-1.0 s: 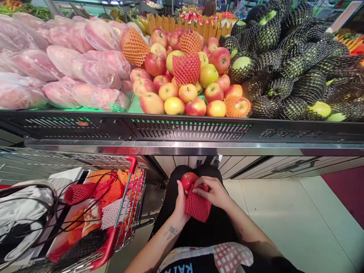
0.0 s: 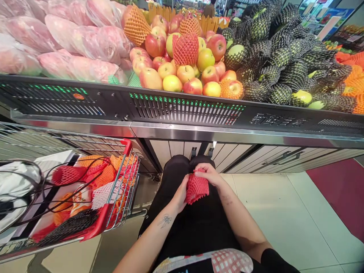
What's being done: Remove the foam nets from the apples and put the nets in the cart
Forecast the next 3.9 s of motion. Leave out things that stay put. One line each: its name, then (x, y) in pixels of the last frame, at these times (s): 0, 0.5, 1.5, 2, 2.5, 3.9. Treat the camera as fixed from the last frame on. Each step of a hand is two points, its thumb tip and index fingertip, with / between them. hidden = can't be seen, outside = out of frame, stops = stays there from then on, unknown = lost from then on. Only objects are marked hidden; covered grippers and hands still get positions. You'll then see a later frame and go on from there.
small red apple: (186, 179) (185, 177) (187, 162) (189, 161) (189, 162) (122, 63)
red foam net: (197, 188) (186, 178) (187, 162) (189, 162) (188, 163) (123, 65)
right hand: (195, 174)/(196, 174) (190, 170)/(191, 169) (192, 155)/(190, 157) (189, 169)/(186, 155) (193, 162)/(189, 155) (200, 152)/(189, 156)

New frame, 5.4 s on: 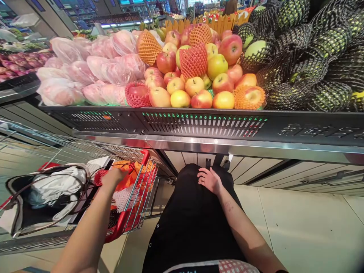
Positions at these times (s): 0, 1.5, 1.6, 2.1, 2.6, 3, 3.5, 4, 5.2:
orange foam net: (125, 172) (194, 175) (193, 176) (196, 174) (197, 177) (205, 189) (202, 190) (202, 186) (200, 185)
left hand: (133, 168)/(123, 173) (200, 182)/(193, 173) (196, 178)/(194, 174) (188, 171)/(191, 171) (195, 177)/(195, 174) (202, 179)/(203, 182) (185, 112)/(179, 102) (190, 96)/(171, 93) (188, 103)/(174, 94)
right hand: (210, 167)/(200, 171) (200, 189)/(199, 181) (200, 187)/(200, 182) (203, 176)/(200, 170) (208, 175)/(202, 172) (207, 177)/(202, 175) (206, 181)/(203, 175) (209, 179)/(204, 174) (207, 181)/(205, 175)

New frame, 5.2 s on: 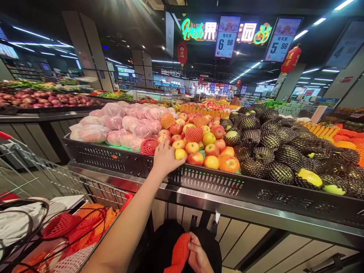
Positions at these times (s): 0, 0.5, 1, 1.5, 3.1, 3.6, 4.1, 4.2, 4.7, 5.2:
orange foam net: (180, 253) (179, 254) (185, 248) (183, 256) (183, 250) (186, 251) (182, 247) (182, 247) (180, 247) (184, 233)
yellow apple with red blush: (180, 155) (175, 148) (172, 216) (178, 233) hidden hidden hidden hidden hidden hidden
left hand: (185, 158)/(176, 150) (177, 148)/(174, 145) (164, 217)/(173, 210) (182, 237)/(179, 225) (180, 235)/(183, 233) (181, 237)/(183, 233) (175, 228)/(175, 234) (174, 228)/(175, 234) (177, 225)/(174, 239) (186, 245)/(181, 223)
right hand: (188, 247)/(188, 237) (187, 248)/(188, 238) (189, 245)/(187, 240) (186, 254)/(184, 245) (189, 234)/(189, 234) (189, 231)/(182, 233) (190, 239)/(182, 235) (188, 248)/(182, 234) (185, 247)/(181, 234) (193, 228)/(182, 227)

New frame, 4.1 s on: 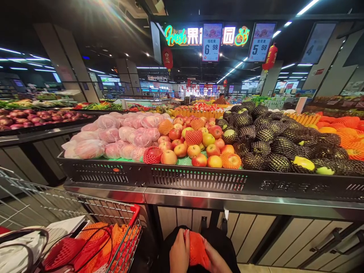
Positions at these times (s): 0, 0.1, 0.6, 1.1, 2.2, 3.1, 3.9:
orange foam net: (197, 249) (197, 250) (195, 249) (197, 236) (191, 235) (175, 196) (187, 155)
left hand: (187, 232)/(188, 239) (186, 232)/(188, 238) (188, 229)/(187, 243) (200, 247)/(192, 226) (193, 242)/(182, 226) (189, 197)/(169, 183) (189, 163)/(184, 147)
right hand: (204, 240)/(195, 237) (203, 249)/(195, 236) (201, 249)/(194, 237) (205, 228)/(194, 229) (198, 241)/(195, 233) (193, 248)/(193, 237) (198, 235)/(192, 235)

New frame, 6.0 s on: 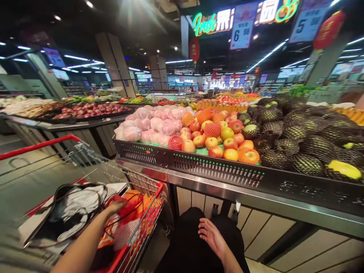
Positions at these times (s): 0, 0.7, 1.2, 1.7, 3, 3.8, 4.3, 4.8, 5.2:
red foam net: hidden (158, 186) (197, 226) (205, 225) hidden (214, 225) (212, 231) (212, 229) (208, 222)
red and yellow apple: (216, 152) (216, 152) (216, 152) (216, 152) (195, 213) (199, 215) (207, 217) (206, 221) (207, 224)
right hand: (206, 221)/(202, 220) (206, 218)/(200, 218) (203, 234)/(196, 230) (206, 229)/(203, 221) unknown

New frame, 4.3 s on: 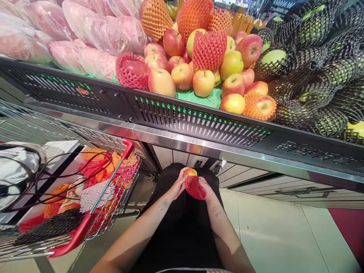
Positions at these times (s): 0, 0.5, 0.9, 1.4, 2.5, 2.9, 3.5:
red foam net: (196, 187) (196, 186) (192, 181) (190, 178) (190, 180) (188, 177) (219, 87)
red and yellow apple: (191, 174) (189, 177) (190, 180) (190, 178) (193, 178) (191, 174) (217, 91)
left hand: (190, 176)/(190, 169) (191, 180)/(190, 172) (184, 177)/(190, 173) (180, 170)/(188, 175) (192, 189)/(194, 172) (190, 184)/(189, 167) (230, 97)/(213, 66)
right hand: (197, 180)/(194, 179) (201, 176)/(199, 176) (196, 172)/(195, 174) (196, 175)/(190, 170) (196, 171)/(188, 171) (193, 182)/(190, 174) (199, 177)/(188, 175)

